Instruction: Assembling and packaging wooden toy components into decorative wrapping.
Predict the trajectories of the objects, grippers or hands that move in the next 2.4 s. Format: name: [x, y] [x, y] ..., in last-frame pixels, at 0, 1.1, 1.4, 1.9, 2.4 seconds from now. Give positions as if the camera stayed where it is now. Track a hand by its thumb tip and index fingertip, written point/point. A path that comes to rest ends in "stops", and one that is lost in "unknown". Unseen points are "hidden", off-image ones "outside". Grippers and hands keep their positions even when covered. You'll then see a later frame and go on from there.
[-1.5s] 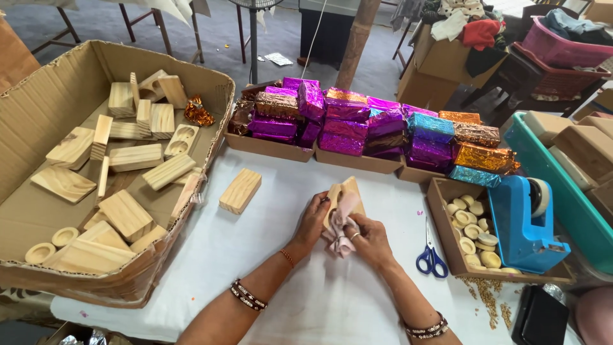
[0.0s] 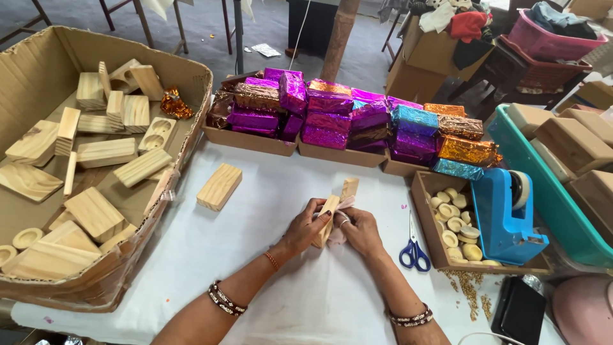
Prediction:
wooden block with round holes: [326, 219] [318, 201] [321, 204] [318, 206] [320, 211]
pale pink cloth: [340, 219] [328, 221] [324, 240] [346, 202] [335, 208]
left hand: [328, 213]/[328, 203] [319, 202]/[319, 187] [322, 205]/[322, 189] [316, 198]/[320, 187] [320, 202]/[325, 193]
right hand: [337, 215]/[334, 214] [321, 226]/[324, 221] [321, 221]/[313, 227] [343, 205]/[343, 201] [332, 214]/[335, 204]

